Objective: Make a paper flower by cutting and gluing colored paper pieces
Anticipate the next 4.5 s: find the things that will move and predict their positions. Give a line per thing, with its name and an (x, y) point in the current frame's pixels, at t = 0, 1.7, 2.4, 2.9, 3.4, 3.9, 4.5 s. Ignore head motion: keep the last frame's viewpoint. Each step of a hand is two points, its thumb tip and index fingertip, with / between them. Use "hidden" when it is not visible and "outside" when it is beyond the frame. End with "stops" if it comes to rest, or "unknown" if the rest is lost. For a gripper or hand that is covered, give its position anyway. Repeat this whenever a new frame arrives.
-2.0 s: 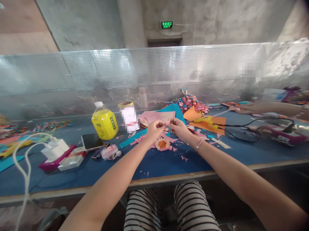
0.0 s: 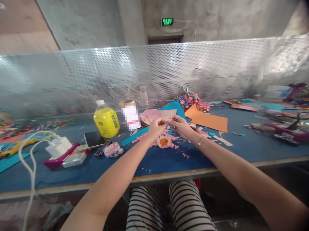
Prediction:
small pink paper petal: (169, 120) (159, 116) (164, 120) (166, 124) (160, 121) stops
red-handled scissors: hidden (184, 129) (184, 129) (184, 129) (184, 121) (203, 130) (203, 130)
yellow-handled scissors: hidden (184, 133) (184, 133) (184, 133) (187, 133) (196, 131) (196, 131)
left hand: (170, 123)/(167, 125) (158, 120)/(157, 120) (163, 124)/(162, 125) (166, 127)/(164, 127) (161, 123)/(158, 123) stops
right hand: (168, 121)/(171, 122) (207, 103)/(194, 103) (199, 105)/(191, 114) (183, 122)/(185, 122) (185, 128)/(184, 122) (196, 117)/(194, 115) (187, 122)/(186, 122)

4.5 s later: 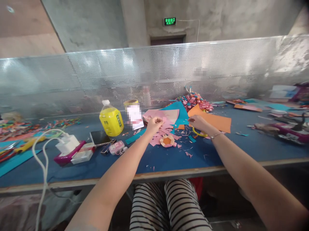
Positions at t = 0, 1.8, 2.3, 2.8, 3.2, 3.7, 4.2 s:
yellow hot glue gun: hidden (245, 105) (226, 107) (204, 108) (186, 109) (181, 112) (180, 112)

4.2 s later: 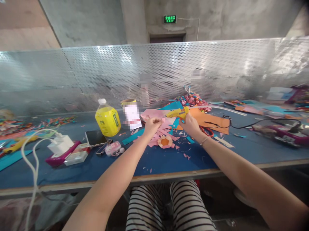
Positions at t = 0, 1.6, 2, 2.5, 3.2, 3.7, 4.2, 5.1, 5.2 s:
yellow hot glue gun: (179, 114) (190, 121) (193, 123) stops
small pink paper petal: (163, 119) (163, 117) (168, 120) (170, 118) (177, 115) (178, 115) (173, 121) (170, 123) (170, 123)
paper flower with orange center: (165, 142) (165, 142) (165, 142) (165, 142) (165, 141) (166, 137) (164, 121) stops
left hand: (163, 122)/(162, 123) (162, 120)/(161, 121) (167, 122)/(166, 122) (169, 124)/(170, 121) (169, 139)/(172, 134) (168, 135)/(166, 131) (164, 121)/(159, 118) stops
right hand: (180, 119)/(183, 117) (186, 123)/(189, 118) (170, 123)/(172, 123) (172, 120)/(174, 121) (180, 115)/(182, 117) (180, 115)/(184, 117) (174, 121)/(178, 120) (171, 124)/(172, 123) (171, 124)/(172, 123)

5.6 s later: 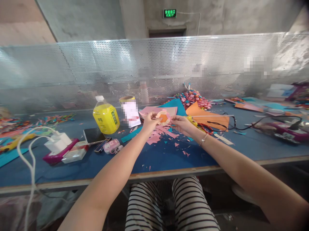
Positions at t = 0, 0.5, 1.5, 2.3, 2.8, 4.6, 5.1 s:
small pink paper petal: (169, 120) (169, 120) (173, 122) (173, 122) (168, 109) (161, 118) (169, 116)
left hand: (162, 118)/(158, 116) (162, 119)/(158, 117) (163, 121)/(164, 122) (162, 118)/(164, 122) (162, 117)/(160, 116) (162, 126)/(161, 121) (159, 122)/(158, 117)
right hand: (170, 121)/(171, 120) (170, 122)/(171, 120) (177, 122)/(175, 122) (176, 124)/(173, 125) (171, 125)/(175, 108) unknown

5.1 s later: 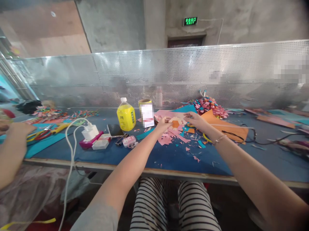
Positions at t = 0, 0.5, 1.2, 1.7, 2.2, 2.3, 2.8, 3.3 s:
left hand: (172, 124)/(171, 120) (172, 119)/(172, 117) (173, 121)/(172, 119) (172, 122)/(170, 120) (173, 122)/(171, 120) (173, 123)/(170, 119) (173, 118)/(171, 118) (173, 122)/(170, 120)
right hand: (183, 119)/(182, 118) (176, 125)/(178, 123) (180, 122)/(183, 121) (179, 121)/(181, 123) (179, 123)/(181, 125) (179, 123)/(181, 125) (180, 122)/(183, 124) (181, 121)/(183, 124)

